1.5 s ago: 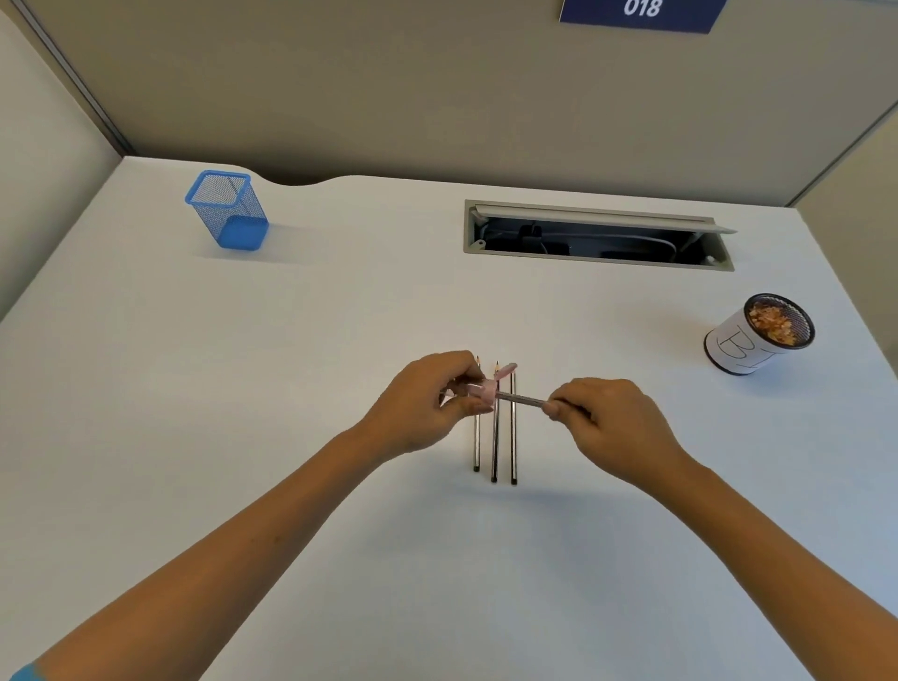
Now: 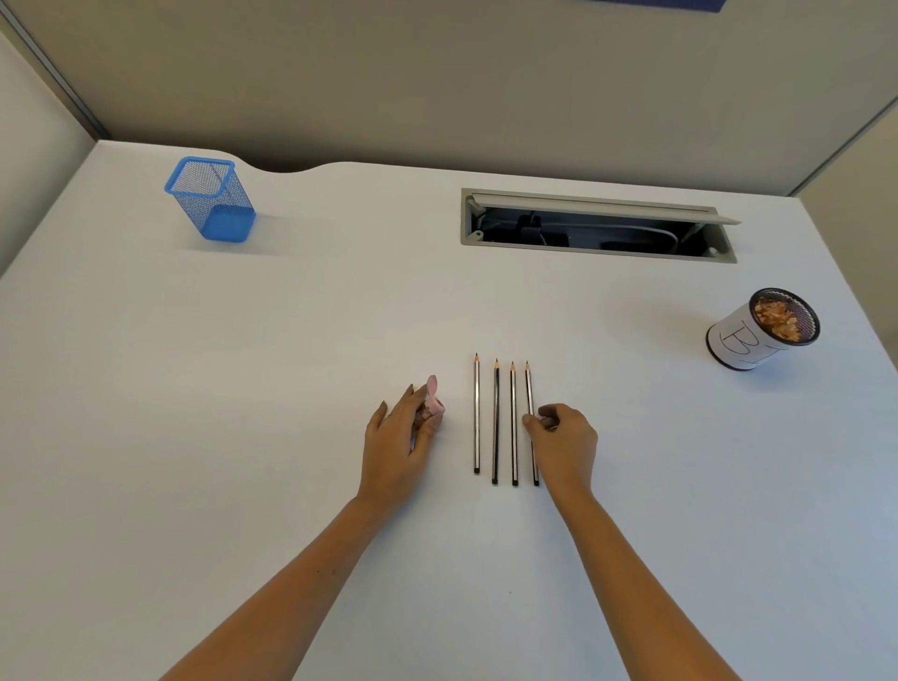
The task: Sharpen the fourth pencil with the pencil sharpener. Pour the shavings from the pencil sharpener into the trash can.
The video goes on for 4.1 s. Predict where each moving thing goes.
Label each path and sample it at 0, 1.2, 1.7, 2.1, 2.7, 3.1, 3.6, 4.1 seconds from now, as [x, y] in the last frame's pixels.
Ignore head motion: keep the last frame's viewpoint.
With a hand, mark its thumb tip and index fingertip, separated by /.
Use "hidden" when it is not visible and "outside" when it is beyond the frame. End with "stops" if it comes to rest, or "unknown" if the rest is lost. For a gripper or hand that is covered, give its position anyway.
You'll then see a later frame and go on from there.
pink pencil sharpener head: [434, 404] [469, 404] [530, 381] [655, 376] [836, 345] [835, 319] [782, 294] [773, 307]
clear sharpener shavings container: hidden hidden [538, 425] [671, 419] [857, 385] [862, 357] [863, 304] [844, 287]
left hand: [432, 409]/[436, 394] [463, 410]/[483, 435] [516, 373]/[530, 364] [667, 368]/[665, 370] [844, 343]/[843, 342] [836, 316]/[839, 308] [798, 287]/[776, 292] [786, 301]/[767, 306]
right hand: [532, 415]/[538, 412] [461, 411]/[463, 393] [545, 389]/[531, 371] [678, 385]/[639, 370] [861, 356]/[827, 338] [857, 329]/[839, 302] [858, 299]/[857, 293] [839, 294]/[870, 259]

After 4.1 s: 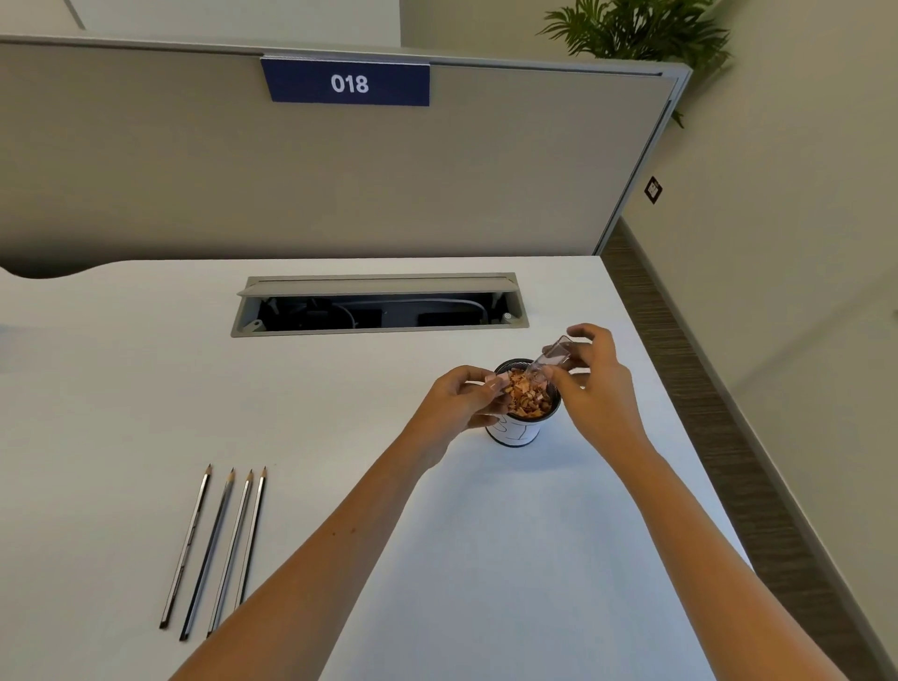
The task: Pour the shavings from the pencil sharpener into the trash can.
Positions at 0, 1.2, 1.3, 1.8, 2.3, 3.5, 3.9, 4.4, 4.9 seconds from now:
pink pencil sharpener head: [500, 383] [502, 377] [505, 373] [528, 361] [524, 365] [511, 372] [510, 378] [477, 405] [310, 423]
clear sharpener shavings container: [551, 358] [559, 364] [561, 362] [558, 357] [554, 352] [561, 367] [553, 382] [519, 423] [329, 481]
left hand: [504, 378]/[501, 382] [492, 374]/[510, 380] [496, 369]/[514, 376] [540, 361]/[524, 356] [537, 361]/[516, 360] [508, 367]/[514, 380] [512, 370]/[520, 385] [476, 404]/[482, 397] [317, 452]/[354, 430]
right hand: [548, 366]/[569, 328] [547, 372]/[569, 345] [549, 370]/[572, 343] [561, 376]/[541, 333] [559, 377]/[533, 338] [574, 370]/[591, 353] [571, 391]/[580, 367] [542, 437]/[541, 416] [328, 543]/[346, 510]

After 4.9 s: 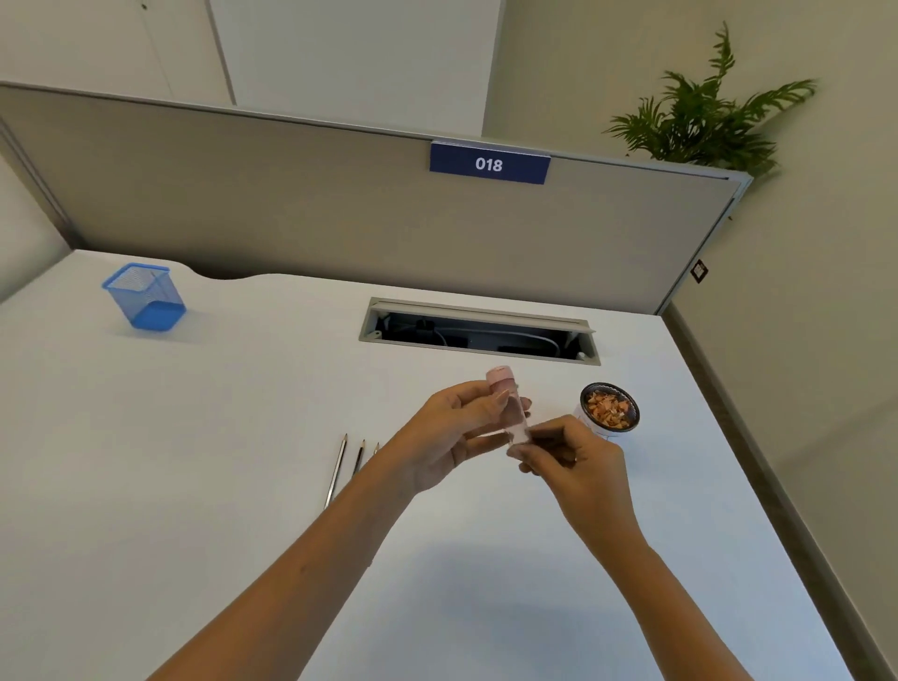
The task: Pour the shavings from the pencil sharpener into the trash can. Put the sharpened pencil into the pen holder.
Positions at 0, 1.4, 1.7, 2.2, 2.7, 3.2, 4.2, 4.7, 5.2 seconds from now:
pink pencil sharpener head: [501, 378] [268, 416] [276, 454] [283, 464] stops
clear sharpener shavings container: [514, 416] [255, 448] [265, 484] [274, 497] stops
black and silver striped pencil: [379, 496] [379, 496] [379, 496] [379, 496] [381, 494] [387, 506] [351, 468] [287, 439] [164, 363]
black and silver striped pencil: [377, 447] [377, 447] [377, 447] [377, 447] [377, 447] [355, 495] [325, 460] [256, 431] [129, 355]
dark striped pencil: [358, 461] [358, 461] [358, 461] [358, 461] [358, 461] [345, 497] [314, 473] [251, 446] [126, 364]
black and silver striped pencil: [334, 480] [334, 480] [334, 480] [334, 480] [334, 480] [329, 487] [317, 462] [251, 433] [123, 362]
left hand: [511, 394]/[521, 390] [248, 424]/[269, 430] [243, 479]/[251, 449] [244, 492]/[255, 462] [232, 476]/[245, 452] [352, 477]/[338, 457] [343, 429]/[342, 446] [286, 412]/[289, 426] [146, 364]/[141, 379]
right hand: [516, 452]/[522, 438] [226, 469]/[252, 400] [241, 505]/[277, 437] [257, 515]/[284, 450] [361, 484]/[392, 476] [375, 494]/[387, 494] [340, 448]/[337, 442] [276, 433]/[277, 426] [150, 344]/[152, 325]

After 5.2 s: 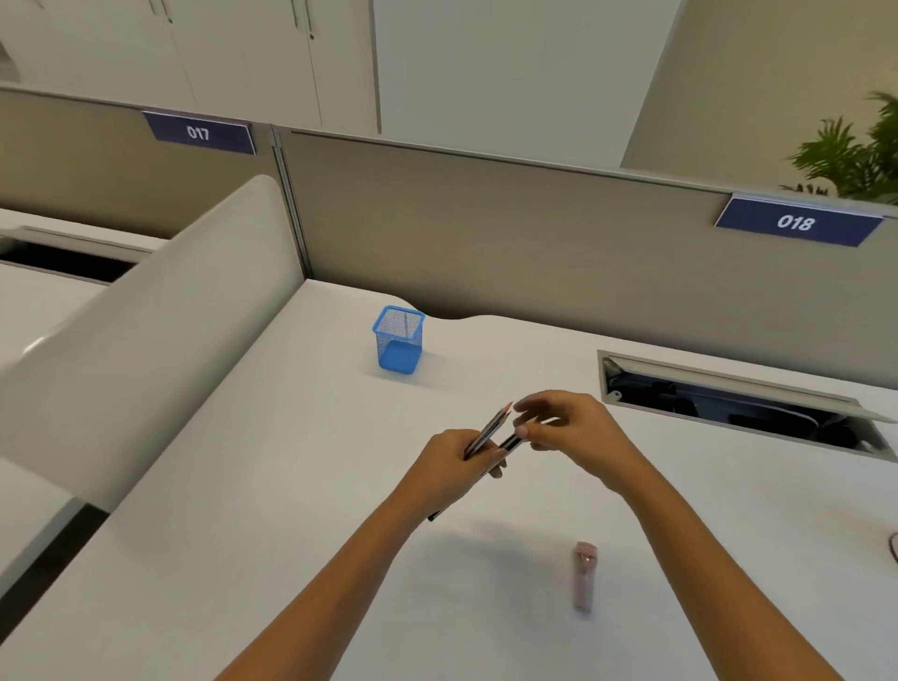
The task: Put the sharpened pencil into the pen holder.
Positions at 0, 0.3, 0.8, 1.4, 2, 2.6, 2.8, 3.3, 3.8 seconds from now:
black and silver striped pencil: [509, 444] [427, 410] [435, 285] [413, 329] [401, 320] [401, 320] [401, 320] hidden hidden
black and silver striped pencil: [505, 442] [422, 408] [432, 281] [409, 327] [397, 320] [397, 320] [397, 320] hidden hidden
dark striped pencil: [481, 444] [382, 378] [330, 308] [343, 296] [353, 271] [366, 267] [370, 266] [404, 282] [389, 303]
black and silver striped pencil: [477, 441] [307, 336] [291, 273] [308, 257] [310, 229] [323, 227] [327, 227] [369, 252] [351, 264]
left hand: [501, 446]/[505, 466] [427, 388]/[430, 406] [364, 320]/[365, 317] [371, 312]/[375, 320] [392, 301]/[395, 316] [404, 292]/[400, 311] [408, 298]/[404, 304] [400, 329]/[392, 309] [399, 332]/[386, 309]
right hand: [518, 429]/[514, 407] [461, 373]/[459, 365] [453, 264]/[452, 258] [427, 300]/[423, 300] [380, 283]/[376, 277] [401, 275]/[396, 271] [410, 274]/[406, 269] [446, 278]/[445, 273] [422, 307]/[422, 305]

